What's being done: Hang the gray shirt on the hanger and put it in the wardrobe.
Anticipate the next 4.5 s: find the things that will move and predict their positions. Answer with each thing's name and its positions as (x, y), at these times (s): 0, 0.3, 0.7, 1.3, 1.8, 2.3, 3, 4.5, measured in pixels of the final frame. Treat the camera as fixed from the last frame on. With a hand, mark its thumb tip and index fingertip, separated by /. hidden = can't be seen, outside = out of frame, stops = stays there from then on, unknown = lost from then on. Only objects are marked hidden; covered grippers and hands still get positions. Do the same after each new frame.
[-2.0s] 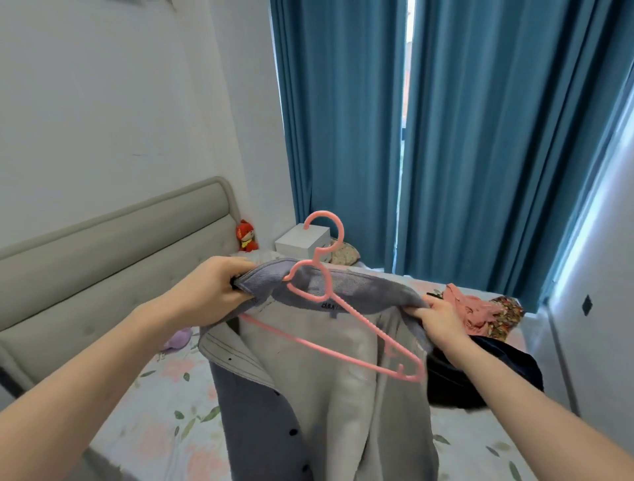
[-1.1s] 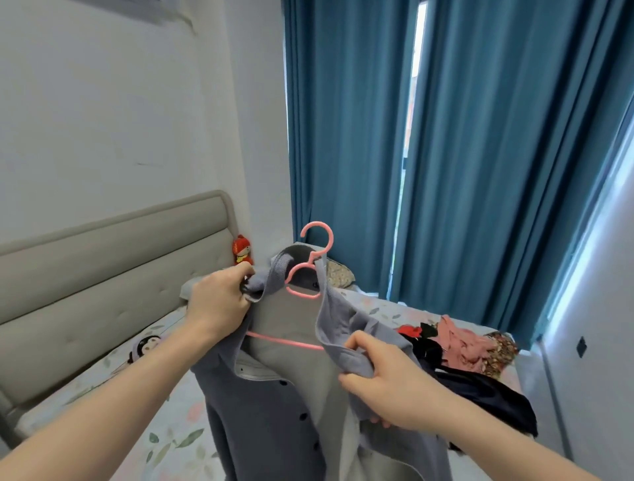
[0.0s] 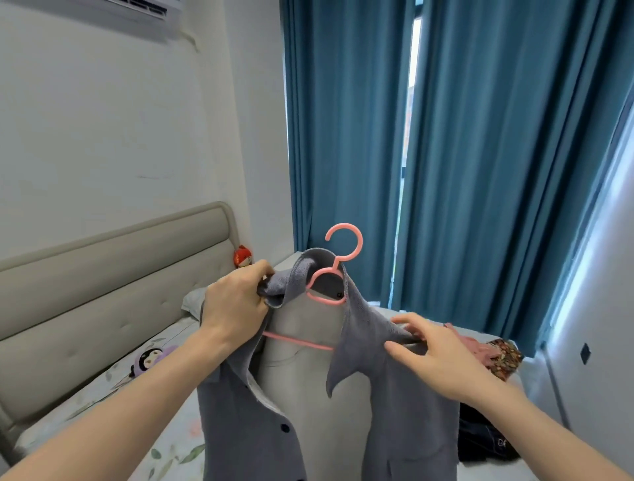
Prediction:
gray button-up shirt: (327, 382) (332, 382) (343, 388) (341, 378) (337, 388) (315, 400) (156, 430) outside
pink plastic hanger: (327, 290) (328, 294) (335, 296) (345, 295) (363, 262) (306, 286) (167, 319) outside
left hand: (265, 294)/(270, 281) (273, 299)/(282, 293) (290, 340)/(287, 305) (277, 237)/(273, 251) (324, 376)/(331, 347) (261, 327)/(254, 333) (116, 372)/(114, 376) outside
right hand: (386, 347)/(385, 334) (386, 350)/(398, 365) (385, 344)/(393, 362) (403, 346)/(395, 359) (403, 347)/(385, 347) (352, 360)/(368, 374) (207, 387)/(216, 400) outside

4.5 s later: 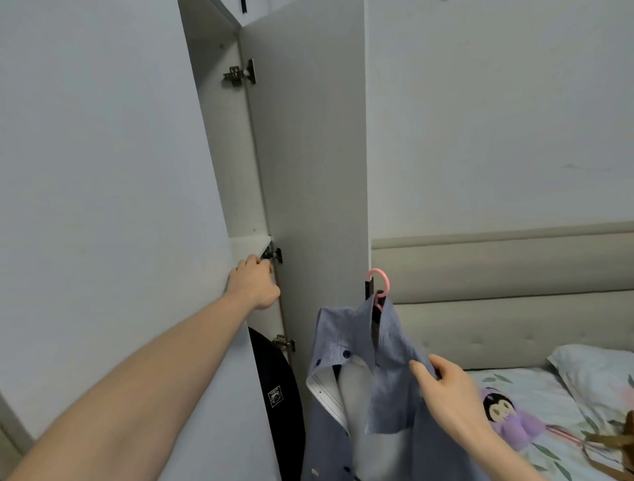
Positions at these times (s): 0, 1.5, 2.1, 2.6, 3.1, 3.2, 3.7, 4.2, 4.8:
gray button-up shirt: (381, 402) (313, 304) (296, 325) (286, 333) (291, 343) (291, 346) (285, 344) (278, 335) (254, 298)
pink plastic hanger: (379, 303) (291, 273) (247, 284) hidden hidden hidden hidden hidden hidden
black garment with white logo: (277, 407) (265, 386) (269, 389) (276, 369) (274, 361) stops
left hand: (269, 287)/(270, 268) (254, 344)/(250, 331) (252, 343)/(245, 342) (264, 326)/(262, 319) (261, 297)/(257, 272) (256, 290)/(252, 260) (258, 276)/(247, 260) (256, 282)/(250, 253) (283, 294)/(288, 274)
right hand: (416, 365)/(438, 384) (319, 297)/(329, 304) (274, 299)/(282, 306) (251, 302)/(259, 309) (245, 312)/(245, 316) (245, 316)/(245, 321) (259, 322)/(255, 325) (278, 332)/(272, 323) (312, 324)/(312, 306)

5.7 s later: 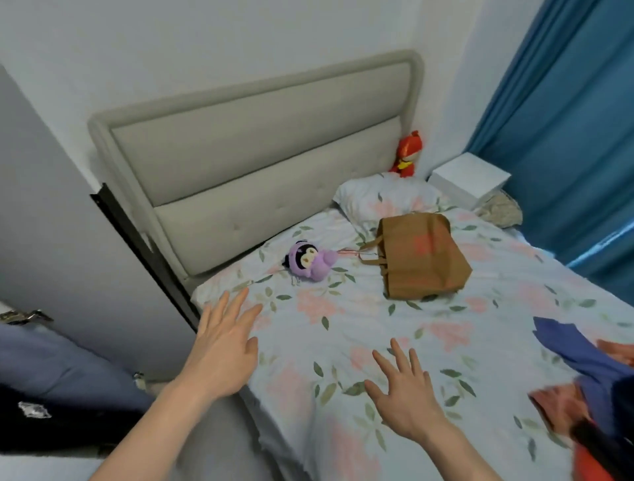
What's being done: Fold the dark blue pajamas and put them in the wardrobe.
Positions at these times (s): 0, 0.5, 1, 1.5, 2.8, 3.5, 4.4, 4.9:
left hand: (253, 330)/(260, 294) (375, 351)/(388, 321) outside/(545, 468) outside outside outside outside outside
right hand: (365, 374)/(374, 346) outside/(508, 474) outside outside unknown

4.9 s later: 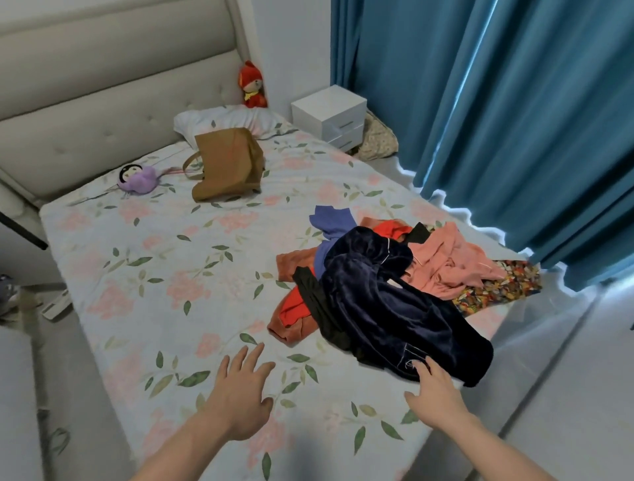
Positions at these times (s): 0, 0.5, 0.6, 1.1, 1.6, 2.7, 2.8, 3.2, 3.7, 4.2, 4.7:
dark blue velvet pajama top: (396, 307) (396, 307) (396, 315) (396, 304) (394, 359) outside outside outside outside outside outside
left hand: (273, 390)/(273, 353) (334, 319)/(333, 298) (336, 316)/(335, 296) (321, 382)/(328, 337) (281, 398)/(296, 353) outside outside outside outside outside (11, 421)/outside
right hand: (405, 390)/(416, 358) (418, 323)/(444, 309) (415, 320)/(443, 308) (451, 318)/(446, 319) (447, 342)/(416, 356) outside outside outside outside outside outside

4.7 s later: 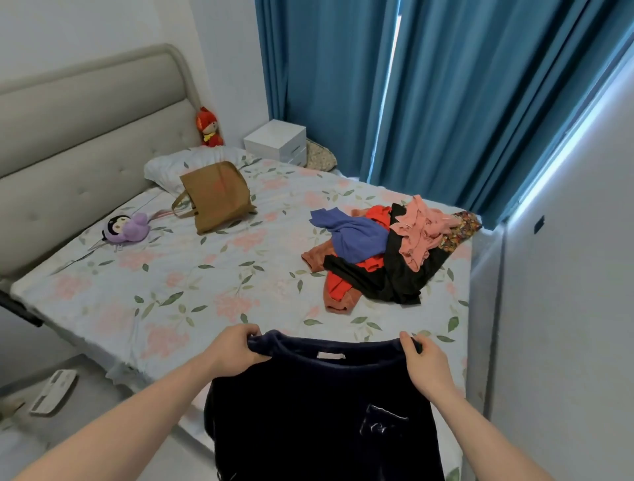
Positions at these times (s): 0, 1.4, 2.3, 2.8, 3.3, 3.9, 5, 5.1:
dark blue velvet pajama top: (327, 417) (314, 389) (306, 376) (319, 388) (323, 390) (322, 379) (310, 381) (308, 381)
left hand: (269, 356)/(252, 351) (261, 423)/(259, 398) (241, 366)/(251, 356) (274, 427)/(278, 412) (299, 420)/(289, 372) (301, 427)/(287, 375) stops
right hand: (403, 332)/(405, 355) (354, 447)/(362, 451) (315, 437)/(323, 409) (316, 435)/(323, 412) (367, 396)/(379, 384) (377, 376)/(374, 367) (308, 395)/(325, 366) (306, 399)/(324, 370)

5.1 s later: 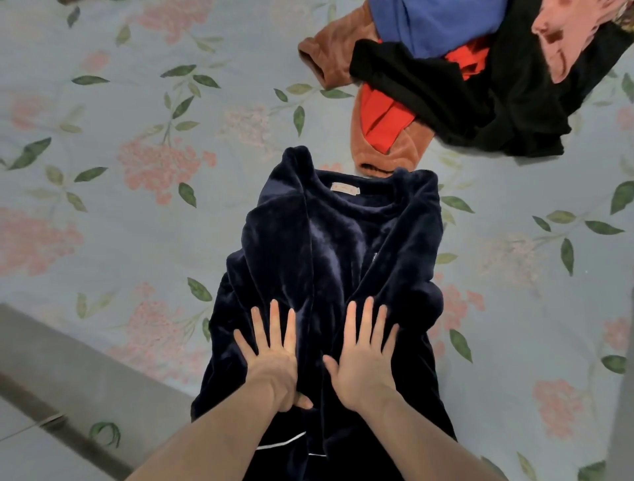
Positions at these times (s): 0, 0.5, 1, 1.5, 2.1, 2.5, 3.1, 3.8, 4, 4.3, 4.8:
dark blue velvet pajama top: (327, 317) (325, 319) (329, 310) (330, 292) (330, 290) (332, 288) (340, 325) (335, 320) (335, 318) (337, 313) (333, 335)
left hand: (313, 403)/(281, 312) (312, 404)/(285, 310) (283, 207)/(257, 181) (302, 225)/(273, 201) (294, 190)/(292, 197) (275, 187)/(282, 168) (261, 252)/(271, 252) (306, 271)/(253, 223) (306, 272)/(251, 226) (308, 265)/(252, 224) (305, 269)/(255, 222)
right hand: (325, 351)/(359, 303) (329, 346)/(358, 302) (396, 232)/(434, 199) (382, 248)/(415, 219) (414, 208)/(439, 198) (439, 196)/(435, 176) (480, 299)/(446, 287) (367, 311)/(428, 278) (363, 307)/(423, 280) (360, 300)/(425, 278) (370, 304)/(421, 278)

